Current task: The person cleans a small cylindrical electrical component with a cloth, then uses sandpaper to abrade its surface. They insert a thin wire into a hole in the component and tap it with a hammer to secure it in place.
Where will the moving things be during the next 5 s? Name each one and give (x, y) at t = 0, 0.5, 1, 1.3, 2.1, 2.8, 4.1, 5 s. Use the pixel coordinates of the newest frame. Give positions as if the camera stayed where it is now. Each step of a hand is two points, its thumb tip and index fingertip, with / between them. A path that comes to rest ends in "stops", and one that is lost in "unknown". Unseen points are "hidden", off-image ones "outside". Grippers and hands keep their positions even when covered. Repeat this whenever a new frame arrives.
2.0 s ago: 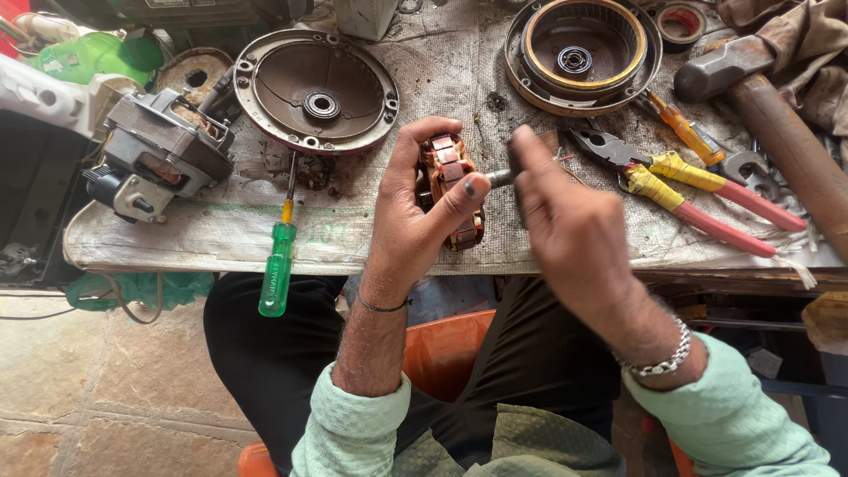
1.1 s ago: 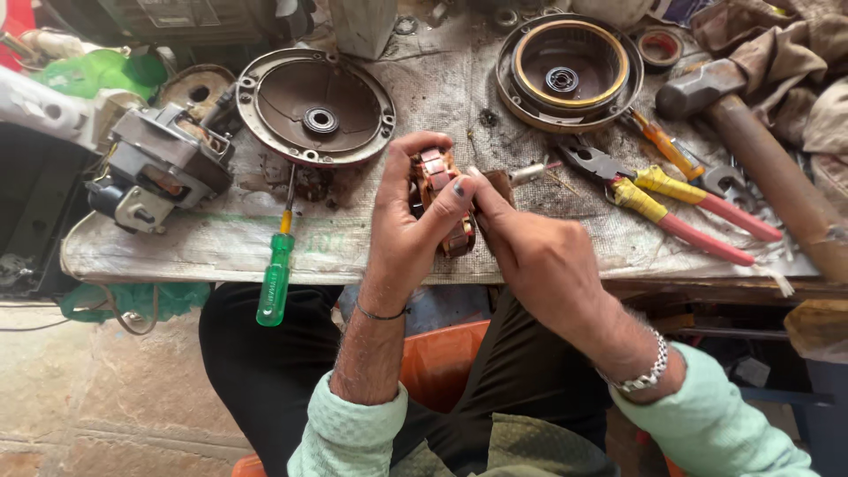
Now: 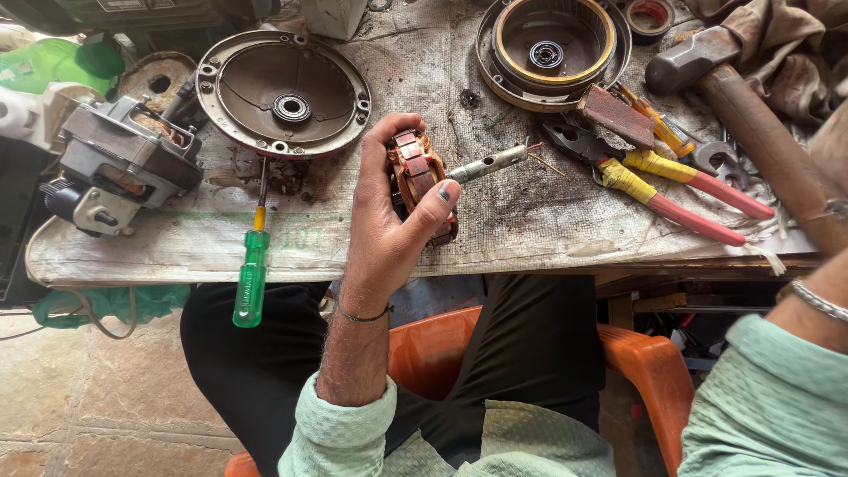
copper-wound stator with metal shaft: (423, 183) (422, 183) (420, 182) (427, 181) (433, 179) (443, 180) (434, 181) (436, 179)
stained beige cloth: (788, 56) (792, 58) (798, 84) (737, 58) (686, 117) (710, 118) (712, 115) (702, 122)
right hand: (726, 99)/(766, 35) (705, 121)/(747, 49) (688, 128)/(733, 41) (693, 112)/(721, 82) (610, 215)/(542, 175) (482, 200)/(469, 166) (472, 162)/(487, 179) (481, 193)/(481, 180)

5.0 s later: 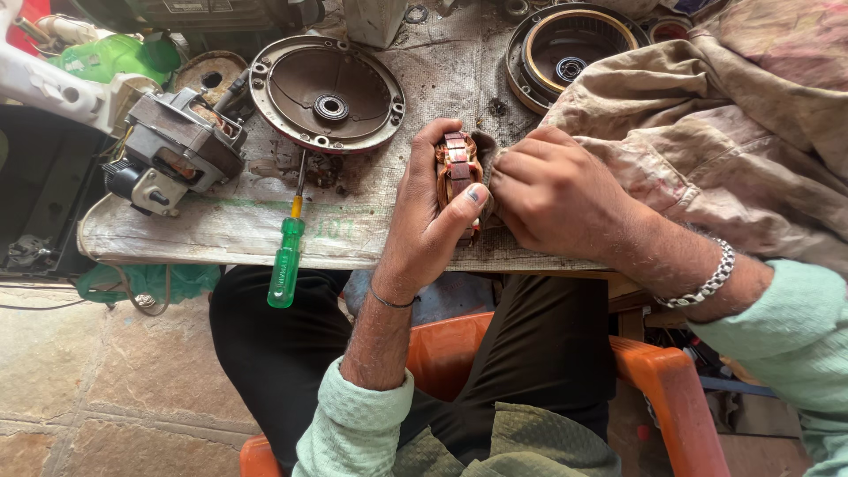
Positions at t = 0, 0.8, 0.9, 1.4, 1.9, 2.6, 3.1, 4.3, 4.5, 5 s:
stained beige cloth: (722, 133) (724, 125) (725, 125) (733, 123) (733, 118) (732, 129) (743, 126) (747, 105) (756, 109) (797, 63)
right hand: (500, 199)/(501, 186) (507, 206)/(504, 193) (516, 203)/(502, 178) (510, 175)/(522, 195) (547, 175)/(529, 173) (537, 189)/(527, 186) (605, 106)/(599, 98) (687, 147)/(694, 134) (674, 143)/(676, 133) (699, 166)/(684, 162)

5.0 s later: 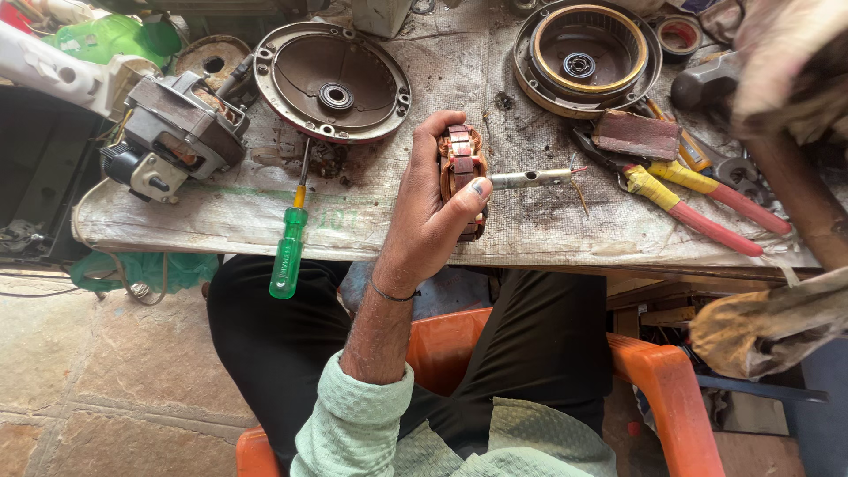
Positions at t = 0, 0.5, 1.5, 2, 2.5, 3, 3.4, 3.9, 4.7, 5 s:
folded reddish-brown sandpaper: (636, 135) (636, 135) (636, 135) (636, 135) (636, 135) (636, 135) (636, 135) (649, 135) (633, 159) (601, 171)
stained beige cloth: (798, 66) (751, 100) (723, 126) (715, 120) (753, 98) (800, 70) (780, 112) stops
right hand: (697, 167)/(682, 163) (697, 170)/(658, 170) (542, 168)/(544, 169) (514, 191)/(509, 163) (622, 75)/(599, 96) (657, 112)/(649, 102) (661, 146)/(673, 110) (675, 130)/(669, 104) (618, 181)/(636, 156) (611, 202)/(607, 167)

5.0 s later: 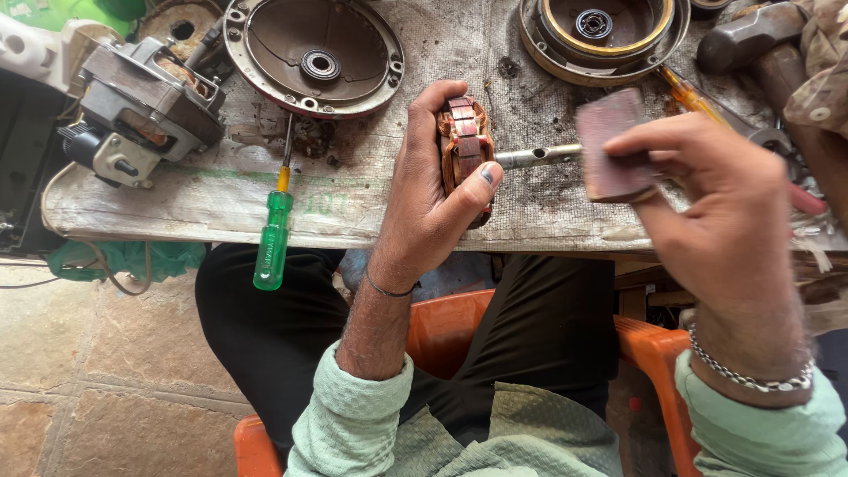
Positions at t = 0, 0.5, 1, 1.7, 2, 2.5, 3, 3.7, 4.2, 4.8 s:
copper-wound stator with metal shaft: (468, 158) (473, 160) (472, 153) (476, 155) (471, 149) (452, 145) (472, 158) (483, 169) (485, 170) (470, 170)
folded reddish-brown sandpaper: (616, 147) (535, 173) (538, 153) (536, 168) (567, 148) (598, 140) (581, 171) (545, 165) (544, 169) (526, 177)
left hand: (492, 176)/(458, 87) (496, 170)/(478, 100) (493, 155)/(474, 87) (496, 160)/(473, 94) (500, 144)/(467, 73) (530, 173)/(466, 81) (505, 123)/(485, 95) (508, 164)/(492, 120) (507, 172)/(497, 123) (490, 167)/(483, 122)
right hand: (624, 180)/(622, 142) (527, 166)/(533, 127) (519, 155)/(522, 111) (528, 150)/(525, 115) (554, 132)/(557, 110) (588, 149)/(584, 97) (567, 175)/(563, 138) (532, 172)/(526, 140) (531, 158)/(528, 131) (525, 166)/(522, 142)

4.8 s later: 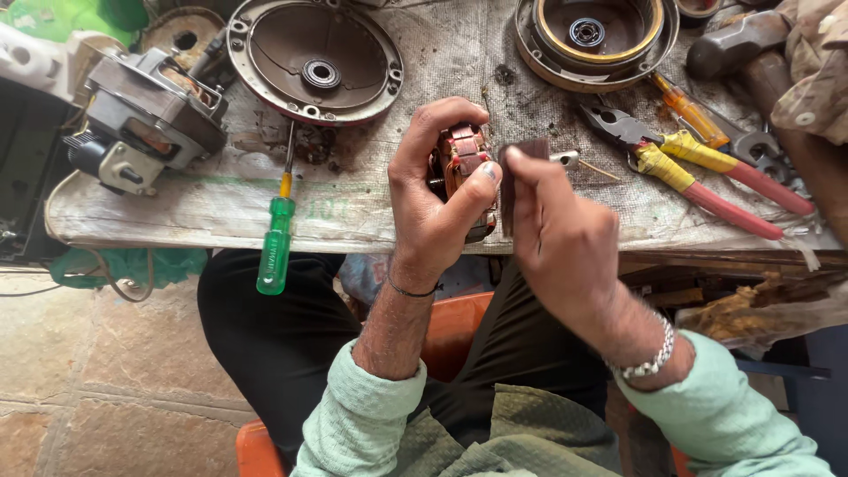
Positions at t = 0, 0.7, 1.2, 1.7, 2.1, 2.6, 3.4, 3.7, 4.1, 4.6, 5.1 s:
copper-wound stator with metal shaft: (468, 175) (467, 177) (458, 175) (461, 177) (460, 178) (459, 177) (462, 177) (463, 177) (462, 176) (475, 179) (486, 183)
folded reddish-brown sandpaper: (523, 182) (529, 172) (599, 178) (593, 199) (572, 223) (580, 223) (591, 224) (600, 223) (612, 213) (628, 208) (535, 173)
left hand: (488, 172)/(481, 128) (489, 172)/(482, 122) (472, 173)/(470, 118) (480, 174)/(472, 122) (481, 176)/(472, 121) (481, 176)/(472, 121) (484, 180)/(473, 123) (485, 178)/(476, 123) (486, 180)/(475, 123) (497, 181)/(484, 132) (505, 186)/(491, 137)
right hand: (521, 171)/(519, 147) (527, 168)/(522, 148) (598, 203)/(640, 111) (584, 209)/(615, 179) (581, 233)/(598, 232) (576, 245)/(657, 241) (577, 251)/(659, 244) (597, 251)/(649, 217) (615, 209)/(646, 207) (626, 205)/(629, 166) (537, 166)/(529, 147)

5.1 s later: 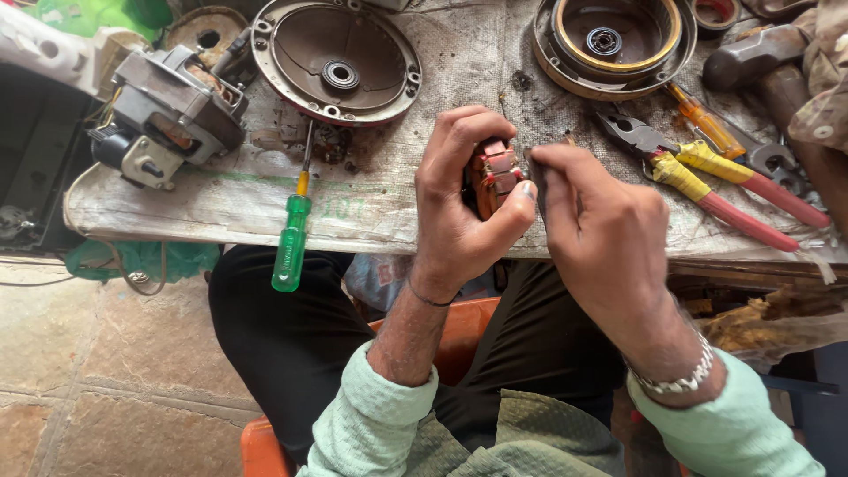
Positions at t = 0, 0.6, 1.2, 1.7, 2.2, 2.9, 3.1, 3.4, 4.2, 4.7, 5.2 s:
copper-wound stator with metal shaft: (498, 187) (486, 181) (480, 180) (479, 180) (472, 178) (477, 183) (478, 185) (493, 187) (483, 189) (467, 184) (466, 184)
folded reddish-brown sandpaper: (547, 179) (533, 174) (533, 190) (535, 164) (532, 198) (536, 193) (535, 170) (580, 168) (545, 198) (711, 124) (666, 128)
left hand: (517, 191)/(505, 142) (508, 181)/(502, 131) (500, 175)/(497, 129) (500, 174)/(494, 125) (488, 170)/(490, 124) (497, 180)/(494, 129) (495, 187)/(495, 134) (507, 195)/(507, 138) (507, 194)/(500, 141) (485, 183)/(480, 129) (482, 185)/(479, 129)
right hand: (549, 172)/(542, 153) (536, 160)/(528, 139) (538, 178)/(533, 151) (533, 171)/(531, 151) (533, 176)/(534, 151) (533, 180)/(532, 157) (540, 165)/(536, 147) (571, 159)/(560, 150) (579, 170)/(566, 159) (722, 117)/(713, 95) (600, 166)/(574, 144)

